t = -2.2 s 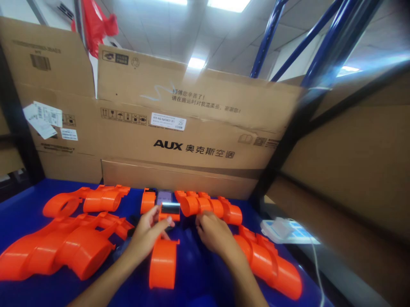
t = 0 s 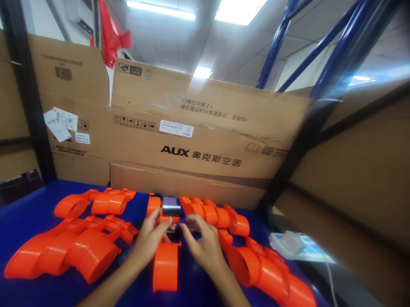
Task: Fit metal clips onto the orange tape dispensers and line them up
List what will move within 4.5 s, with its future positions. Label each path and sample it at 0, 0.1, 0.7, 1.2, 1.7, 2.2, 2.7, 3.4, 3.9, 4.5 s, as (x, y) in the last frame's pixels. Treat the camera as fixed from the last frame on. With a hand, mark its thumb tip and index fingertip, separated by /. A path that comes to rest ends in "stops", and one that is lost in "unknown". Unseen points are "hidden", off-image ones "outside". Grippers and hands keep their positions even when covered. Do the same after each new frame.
orange tape dispenser: (167, 257) (166, 257) (167, 257) (169, 270) (168, 274) (164, 266) (160, 254) (166, 264) (176, 254) (188, 242)
black metal clip: (172, 211) (172, 211) (172, 211) (180, 221) hidden hidden hidden hidden hidden hidden
blue plastic side cap: (184, 221) (183, 221) (183, 222) (187, 230) (176, 224) (173, 219) (160, 209) (167, 218) stops
blue plastic side cap: hidden hidden hidden hidden hidden hidden hidden (194, 217) (184, 215) (186, 216)
left hand: (173, 216)/(172, 214) (172, 216)/(172, 214) (173, 218)/(174, 212) (182, 233)/(182, 210) (183, 229)/(184, 214) (175, 218)/(176, 205) (163, 208)/(172, 207) (171, 218)/(180, 214) (171, 220)/(176, 209) (173, 219)/(173, 206)
right hand: (182, 225)/(183, 224) (182, 225)/(183, 223) (189, 223)/(186, 218) (191, 219)/(185, 209) (181, 220)/(185, 216) (191, 213)/(184, 212) (189, 233)/(192, 237) (192, 215)/(186, 216) (189, 217)/(184, 206) (191, 223)/(189, 210)

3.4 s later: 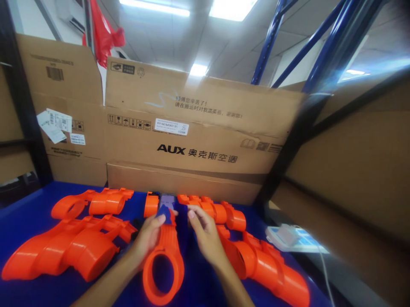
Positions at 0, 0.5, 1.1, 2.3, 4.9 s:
orange tape dispenser: (164, 260) (173, 250) (185, 238) (172, 211) (128, 198)
blue plastic side cap: (191, 213) (181, 211) (183, 213) (180, 221) hidden
left hand: (168, 215)/(177, 211) (168, 217)/(173, 206) (170, 216)/(170, 203) (169, 217)/(165, 200) (134, 194)/(126, 196)
right hand: (188, 212)/(183, 213) (185, 213)/(180, 203) (187, 219)/(185, 207) (181, 230)/(184, 207) (217, 204)/(196, 201)

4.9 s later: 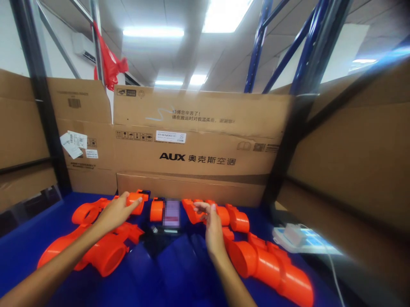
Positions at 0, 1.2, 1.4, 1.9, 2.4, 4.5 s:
orange tape dispenser: hidden (126, 209) (126, 208) (154, 201) (184, 238) (162, 227)
left hand: (141, 200)/(133, 202) (128, 212)/(135, 199) (129, 213)/(135, 198) (155, 219)/(168, 191) (183, 218)/(189, 206) (162, 202)/(163, 206)
right hand: (214, 204)/(196, 203) (211, 203)/(197, 206) (211, 203)/(197, 206) (200, 205)/(194, 199) (195, 206)/(189, 203) unknown

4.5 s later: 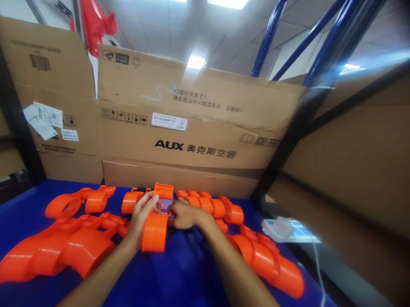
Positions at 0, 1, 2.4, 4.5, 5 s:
orange tape dispenser: (157, 222) (157, 222) (164, 232) (156, 226) (148, 219)
silver metal blade: hidden (174, 224) (188, 199) (163, 191) (155, 184)
left hand: (158, 196)/(158, 199) (159, 195)/(158, 199) (168, 203)/(170, 203) (159, 196)/(159, 202) (150, 191)/(154, 196)

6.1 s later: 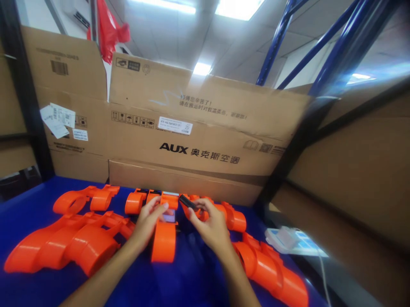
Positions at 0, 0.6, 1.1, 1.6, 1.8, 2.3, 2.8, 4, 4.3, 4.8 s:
orange tape dispenser: (165, 232) (169, 242) (167, 244) (167, 243) (166, 243) (164, 243) (165, 243) (164, 247) (168, 245) (169, 246)
black metal clip: (188, 203) (178, 204) (173, 205) stops
blue plastic side cap: hidden hidden hidden hidden hidden hidden (190, 205) (188, 213) stops
left hand: (168, 203)/(167, 200) (175, 213)/(173, 202) (175, 211)/(174, 207) (173, 211)/(173, 208) (173, 210)/(173, 208) (172, 210)/(172, 208) (173, 209)/(173, 206) (172, 209)/(174, 207) (175, 210)/(174, 205) (175, 212)/(174, 208)
right hand: (191, 209)/(192, 206) (186, 210)/(185, 204) (193, 208)/(189, 196) (201, 234)/(200, 230) (201, 240)/(200, 231) (202, 230)/(201, 228) (194, 212)/(193, 209) (184, 217)/(183, 209) (191, 212)/(192, 205) (192, 212)/(192, 206)

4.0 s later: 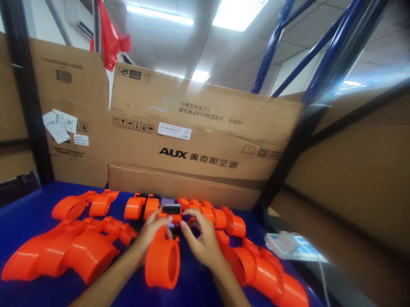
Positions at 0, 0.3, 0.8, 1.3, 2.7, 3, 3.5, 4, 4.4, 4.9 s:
orange tape dispenser: (163, 253) (168, 251) (168, 252) (168, 252) (167, 253) (168, 255) (170, 266) (165, 268) (161, 249) (185, 261)
black metal clip: (171, 210) (172, 209) (173, 211) (172, 211) (173, 211) (174, 211) (181, 218) hidden hidden hidden
blue plastic side cap: (188, 218) (188, 216) (187, 217) (187, 219) (182, 221) (180, 220) (185, 225) (177, 220) (164, 207) (172, 220)
left hand: (172, 214)/(174, 212) (174, 215)/(174, 210) (175, 217)/(174, 213) (175, 216)/(174, 211) (175, 217)/(175, 211) (176, 217)/(176, 212) (184, 236)/(185, 210) (179, 223)/(182, 213) (163, 204)/(170, 200) (174, 222)/(180, 211)
right hand: (184, 222)/(182, 214) (191, 217)/(191, 210) (191, 217)/(191, 211) (188, 217)/(188, 212) (184, 224)/(184, 227) (185, 226)/(187, 229) (190, 216)/(184, 208) (183, 216)/(183, 211) (185, 236)/(182, 230) (202, 217)/(198, 215)

